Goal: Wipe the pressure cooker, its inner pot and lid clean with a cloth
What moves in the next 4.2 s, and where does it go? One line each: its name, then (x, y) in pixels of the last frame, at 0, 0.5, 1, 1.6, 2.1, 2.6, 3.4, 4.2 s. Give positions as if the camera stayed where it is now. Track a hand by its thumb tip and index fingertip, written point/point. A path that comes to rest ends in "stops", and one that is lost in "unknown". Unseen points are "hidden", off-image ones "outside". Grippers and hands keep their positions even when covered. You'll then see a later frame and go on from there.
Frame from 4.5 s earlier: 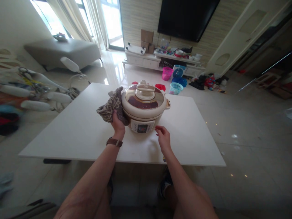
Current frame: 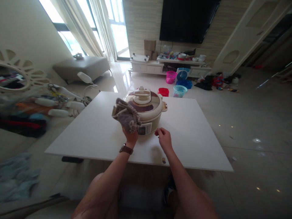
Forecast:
brown patterned cloth: (127, 115) (130, 116) (129, 130) (127, 128) (122, 122) (122, 122) (136, 118) (131, 115)
left hand: (135, 121)/(131, 117) (137, 122)/(134, 115) (135, 131)/(133, 128) (130, 127)/(129, 124) (124, 119)/(124, 115) (125, 120)/(125, 117) (147, 128)/(144, 120) (141, 122)/(138, 115)
right hand: (157, 128)/(155, 134) (158, 129)/(156, 134) (158, 127)/(156, 131) (154, 128)/(154, 131) (149, 127)/(152, 128) (148, 126)/(152, 128) (149, 130)/(151, 132) (149, 131)/(151, 133)

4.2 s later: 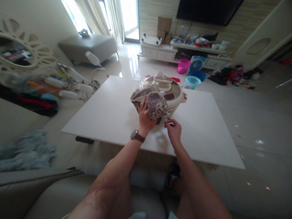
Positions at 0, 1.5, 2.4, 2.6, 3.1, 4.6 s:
brown patterned cloth: (150, 103) (141, 116) (140, 112) (134, 108) (149, 120) (164, 93)
left hand: (160, 111)/(156, 104) (146, 114)/(144, 112) (146, 110)/(143, 108) (133, 104)/(139, 100) (132, 113)/(144, 111) (136, 113)/(137, 111)
right hand: (165, 121)/(166, 124) (165, 115)/(166, 122) (165, 117)/(167, 123) (166, 118)/(167, 124) (161, 139)/(152, 130) (163, 111)/(158, 95)

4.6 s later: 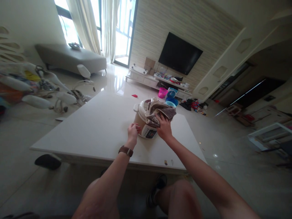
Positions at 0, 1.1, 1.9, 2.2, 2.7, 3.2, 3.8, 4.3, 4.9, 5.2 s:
brown patterned cloth: (161, 113) (170, 119) (165, 131) (165, 132) (166, 132) (164, 131) (168, 130) (175, 115) (175, 120) (176, 129)
left hand: (138, 127)/(138, 125) (137, 127)/(136, 125) (136, 126)/(133, 124) (137, 126)/(134, 124) (142, 128)/(139, 125) (143, 128)/(141, 125) (147, 129)/(139, 122) (155, 139)/(146, 130) (155, 140)/(146, 130) (153, 143)/(143, 132)
right hand: (159, 126)/(156, 114) (164, 123)/(172, 117) (161, 131)/(162, 129) unknown

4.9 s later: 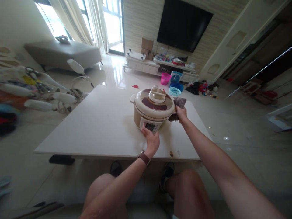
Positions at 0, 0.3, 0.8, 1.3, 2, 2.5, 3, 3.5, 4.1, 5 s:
cream and gold pressure cooker: (153, 111) (154, 114) (153, 117) (152, 114) (152, 108) stops
brown patterned cloth: (178, 108) (180, 119) (173, 134) (167, 132) (165, 128) (162, 129) (101, 114) (158, 107) (124, 113) (129, 123)
left hand: (156, 133)/(145, 123) (154, 137)/(142, 126) (141, 132)/(133, 123) (136, 125)/(130, 118) (137, 124)/(139, 128) (146, 128)/(157, 126) (112, 111)/(107, 107) (161, 116)/(159, 111) (133, 114)/(131, 114) (137, 122)/(135, 122)
right hand: (176, 106)/(176, 106) (177, 116)/(179, 114) (172, 127)/(176, 125) (166, 123)/(169, 121) (168, 123)/(169, 122) (169, 130)/(169, 125) (165, 123)/(166, 123) (165, 123)/(164, 124) (163, 122)/(161, 124) (160, 118)/(157, 124)

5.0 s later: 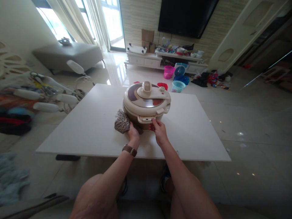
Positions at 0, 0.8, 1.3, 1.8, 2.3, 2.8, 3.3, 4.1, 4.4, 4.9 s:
brown patterned cloth: (123, 122) (124, 123) (123, 123) (126, 104) (145, 108) (117, 110) (142, 132) (123, 116) (127, 113) (129, 113)
left hand: (131, 121)/(130, 121) (131, 122)/(132, 122) (130, 121)/(131, 121) (137, 114)/(134, 110) (148, 117)/(149, 107) (126, 112)/(122, 111) (150, 134)/(150, 133) (132, 116)/(128, 115) (137, 117)/(134, 115) (138, 122)/(136, 118)
right hand: (152, 117)/(151, 124) (153, 117)/(150, 123) (152, 118)/(151, 122) (156, 119)/(153, 124) (161, 121)/(158, 125) (162, 120)/(159, 123) (167, 121)/(165, 122) (163, 118)/(161, 120) (162, 119)/(161, 121) (160, 123)/(158, 125)

